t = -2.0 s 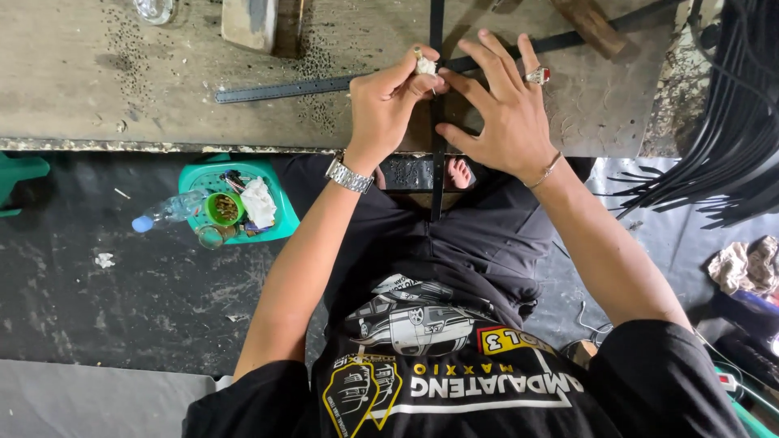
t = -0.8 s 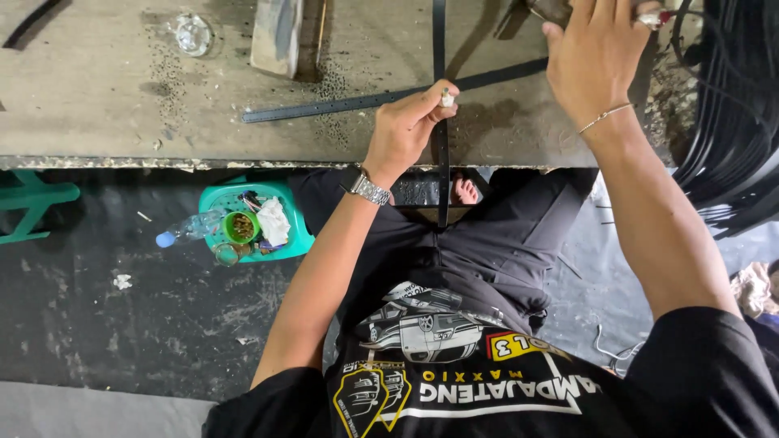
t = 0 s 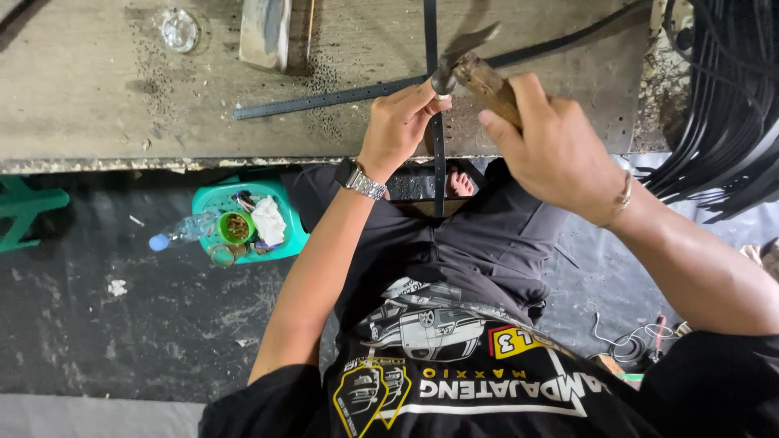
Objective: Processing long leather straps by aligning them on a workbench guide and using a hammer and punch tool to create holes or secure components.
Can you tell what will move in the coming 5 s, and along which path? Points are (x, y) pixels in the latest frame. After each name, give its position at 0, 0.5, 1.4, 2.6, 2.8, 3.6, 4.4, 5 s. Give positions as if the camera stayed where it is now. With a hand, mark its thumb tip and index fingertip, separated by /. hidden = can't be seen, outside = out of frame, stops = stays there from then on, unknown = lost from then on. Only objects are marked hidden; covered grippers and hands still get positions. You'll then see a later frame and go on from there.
wooden-handled hammer: (489, 88) (540, 0) (540, 0) (540, 0) (540, 0) (540, 0) (532, 94) (541, 0)
hole punch with white wrapped grip: (443, 97) (436, 92) (419, 76) (421, 77) (421, 77) (434, 94) stops
black leather strap: (437, 127) (437, 127) (433, 109) (433, 111) (434, 112) (432, 120) stops
left hand: (441, 107)/(445, 85) (438, 98)/(444, 79) (427, 80)/(427, 73) (426, 82)/(426, 62) (426, 83)/(425, 61) (437, 99)/(443, 81) stops
right hand: (488, 115)/(510, 107) (512, 34)/(530, 1) (429, 132)/(442, 89) (430, 133)/(442, 90) (431, 134)/(443, 91) (539, 25)/outside (506, 136)/(537, 140) (540, 22)/outside

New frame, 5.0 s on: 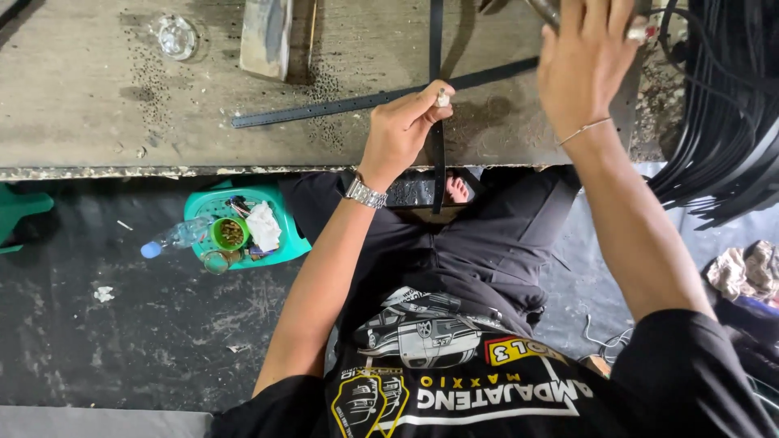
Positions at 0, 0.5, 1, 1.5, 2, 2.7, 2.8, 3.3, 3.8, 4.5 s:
wooden-handled hammer: (550, 12) (561, 13) (561, 13) (561, 13) (561, 13) (516, 106) (548, 122) (577, 10) (588, 13) (588, 13)
hole punch with white wrapped grip: (442, 100) (389, 64) (427, 80) (432, 82) (444, 97) (445, 101) (444, 103) (444, 99) (436, 87) (402, 71)
black leather strap: (437, 127) (437, 109) (439, 115) (439, 115) (436, 127) (436, 127) (436, 127) (436, 127) (437, 115) (435, 113)
left hand: (448, 109)/(453, 90) (395, 68)/(400, 50) (435, 85)/(436, 73) (435, 87)/(440, 70) (445, 106)/(453, 85) (445, 105)/(451, 83) (448, 105)/(454, 86) (448, 104)/(454, 87) (442, 96)/(442, 72) (409, 74)/(412, 58)
right hand: (546, 32)/outside (430, 128)/(438, 91) (432, 141)/(444, 91) (434, 141)/(446, 92) (525, 34)/(554, 6) (507, 142)/(531, 126) (512, 139)/(535, 127) (546, 10)/outside (439, 120)/(444, 82) (435, 137)/(437, 91)

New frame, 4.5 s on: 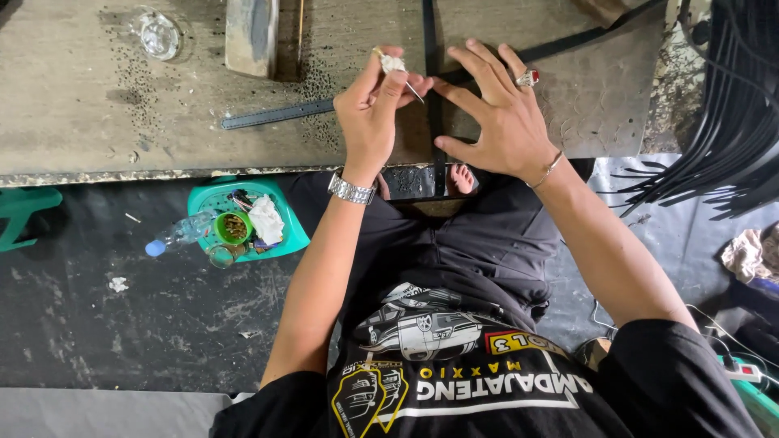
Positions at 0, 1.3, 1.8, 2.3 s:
wooden-handled hammer: (599, 8) (599, 8) outside (538, 108)
hole punch with white wrapped grip: (397, 71) (433, 89) (438, 91) (441, 95)
left hand: (405, 74)/(408, 55) (442, 96)/(442, 77) stops
right hand: (435, 136)/(436, 87) (449, 124)/(446, 74) outside (527, 144)/(555, 109)

